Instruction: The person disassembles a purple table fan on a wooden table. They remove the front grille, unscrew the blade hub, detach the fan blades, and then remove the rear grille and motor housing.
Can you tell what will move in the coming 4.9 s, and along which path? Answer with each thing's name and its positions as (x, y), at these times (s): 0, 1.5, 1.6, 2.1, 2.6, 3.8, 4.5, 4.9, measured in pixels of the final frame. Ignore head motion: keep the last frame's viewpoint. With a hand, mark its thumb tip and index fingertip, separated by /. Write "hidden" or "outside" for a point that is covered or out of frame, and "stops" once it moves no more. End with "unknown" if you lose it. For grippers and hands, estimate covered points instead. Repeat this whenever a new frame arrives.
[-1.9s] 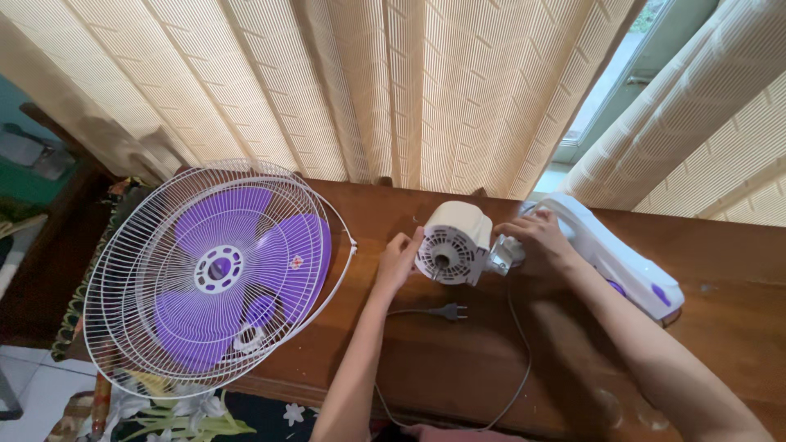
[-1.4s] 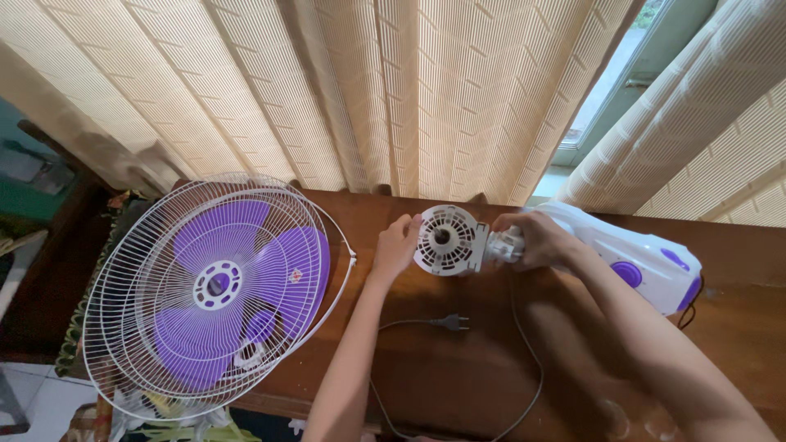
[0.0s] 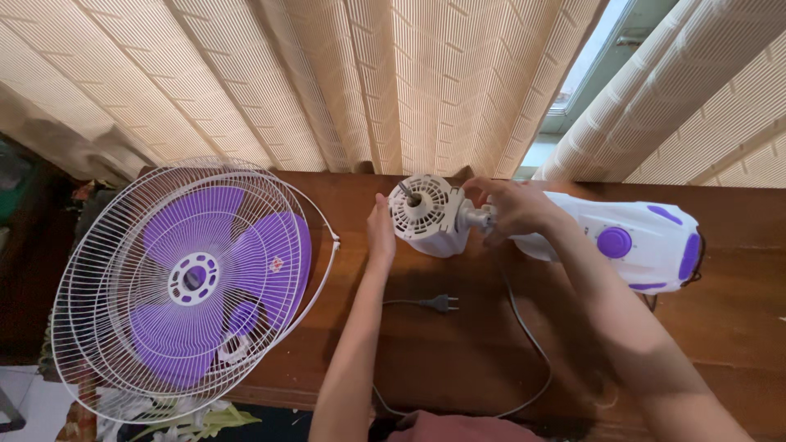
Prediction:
white and purple fan body with motor: (540, 231) (554, 214) stops
white wire rear grille: (190, 281) (190, 281) (190, 281) (189, 274) (190, 272) (356, 172) (406, 164) (418, 174)
left hand: (378, 195)/(398, 201) (155, 422)/(164, 408) (103, 433)/(103, 423) (105, 347)/(100, 345) (86, 363)/(75, 349) (196, 219)/(191, 198) (270, 189)/(269, 168) (288, 191)/(284, 172)
right hand: (490, 249)/(467, 189) (444, 239)/(452, 152) (400, 251)/(398, 180) (256, 243)/(269, 219) (276, 229)/(285, 207) (529, 184)/(545, 150) (549, 178)/(568, 149) (557, 190)/(571, 169)

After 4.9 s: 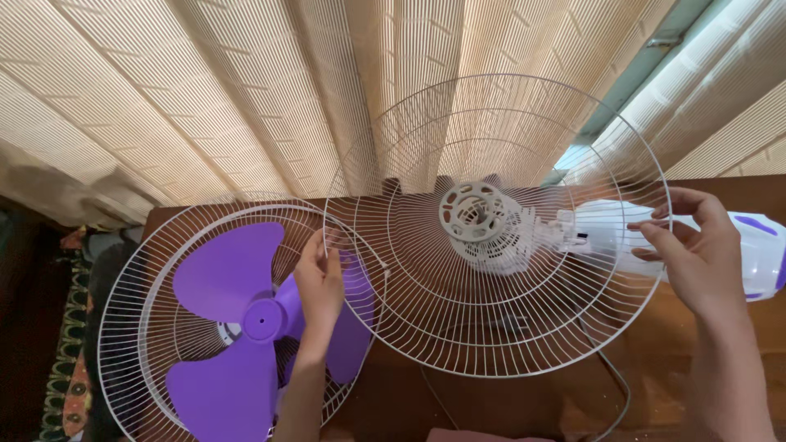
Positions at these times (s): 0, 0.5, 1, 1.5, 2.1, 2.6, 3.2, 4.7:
white wire rear grille: (479, 217) (487, 221) (489, 228) (492, 232) (493, 231) (496, 231) (500, 231) (495, 214)
left hand: (332, 250)/(324, 228) (345, 254)/(343, 235) (354, 271)/(348, 252) (364, 274)/(342, 253) (465, 255)/(443, 208) (464, 249)/(447, 205) (459, 237)/(453, 201) (384, 270)/(370, 234)
right hand: (649, 224)/(659, 201) (653, 223)/(661, 197) (653, 224)/(660, 196) (655, 217)/(672, 182) (630, 199)/(658, 155) (658, 206)/(666, 176) (669, 219)/(667, 198) (567, 244)/(590, 198)

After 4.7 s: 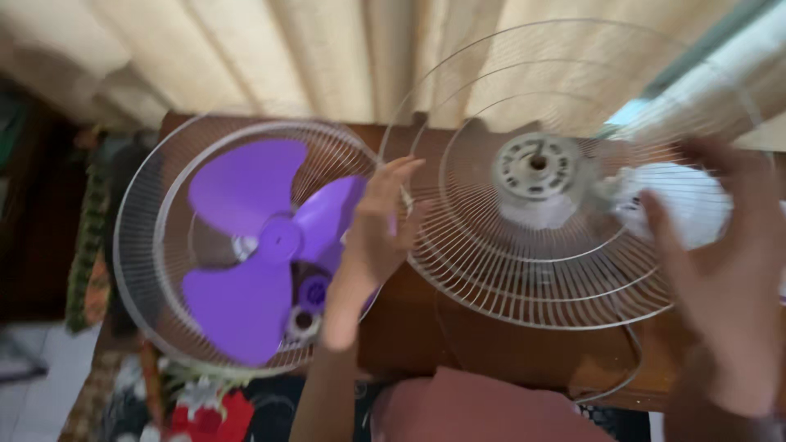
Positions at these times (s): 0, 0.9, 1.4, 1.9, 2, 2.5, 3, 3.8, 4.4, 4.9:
white wire rear grille: (547, 169) (547, 169) (547, 169) (547, 169) (547, 169) (529, 175) (534, 176) (540, 178) stops
white plastic lock nut: (303, 322) (282, 346) (293, 345) (528, 182) (543, 155) (530, 158) (533, 166) (541, 167) stops
left hand: (424, 208)/(415, 166) (212, 428)/(197, 407) (247, 387)/(242, 362) (448, 269)/(450, 239) (477, 234)/(478, 204) (521, 201)/(503, 151) (526, 209)/(505, 141) (531, 211)/(510, 145) (533, 211)/(511, 153) (536, 211)/(512, 145)
right hand: (647, 205)/(697, 154) (306, 354)/(285, 349) (303, 365)/(293, 344) (520, 221)/(536, 142) (536, 191)/(550, 119) (533, 176)/(520, 137) (544, 193)/(525, 153) (555, 194)/(518, 159) (545, 193)/(518, 149) (541, 198)/(522, 149)

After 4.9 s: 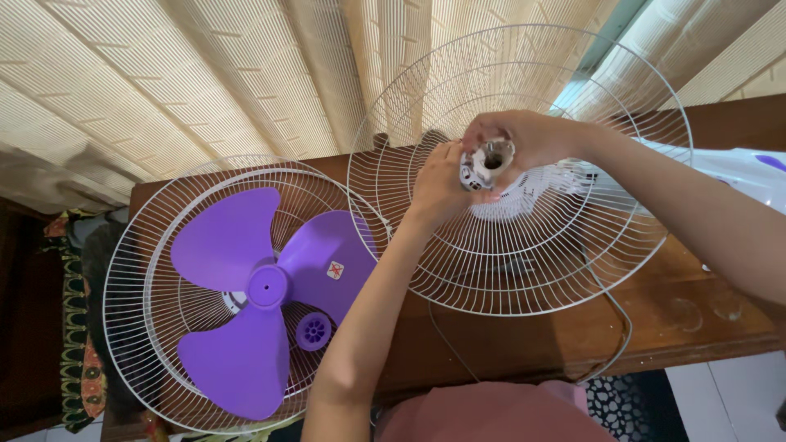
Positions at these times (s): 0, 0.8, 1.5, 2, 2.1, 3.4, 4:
right hand: (498, 194)/(470, 152) (519, 185)/(477, 126) (500, 186)/(483, 150) (493, 191)/(482, 126) (492, 189)/(489, 136) (491, 195)/(484, 155) (494, 190)/(493, 140)

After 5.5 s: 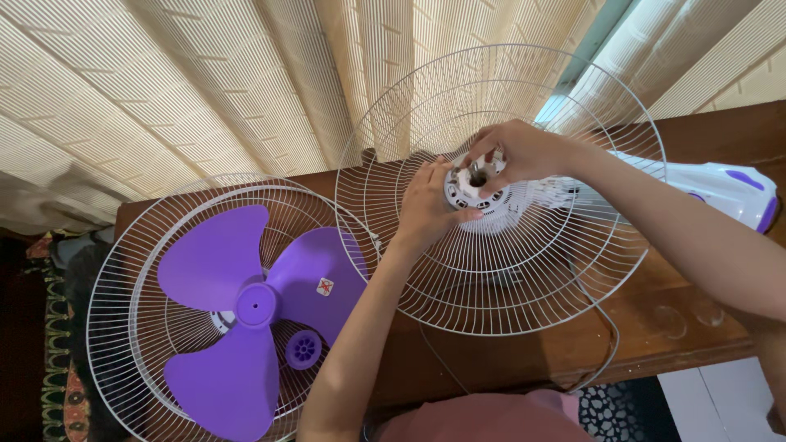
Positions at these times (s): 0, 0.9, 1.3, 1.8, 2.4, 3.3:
right hand: (484, 200)/(463, 170) (485, 204)/(460, 172) (475, 206)/(488, 158) (487, 200)/(473, 164) (494, 196)/(463, 165) (476, 209)/(491, 151)

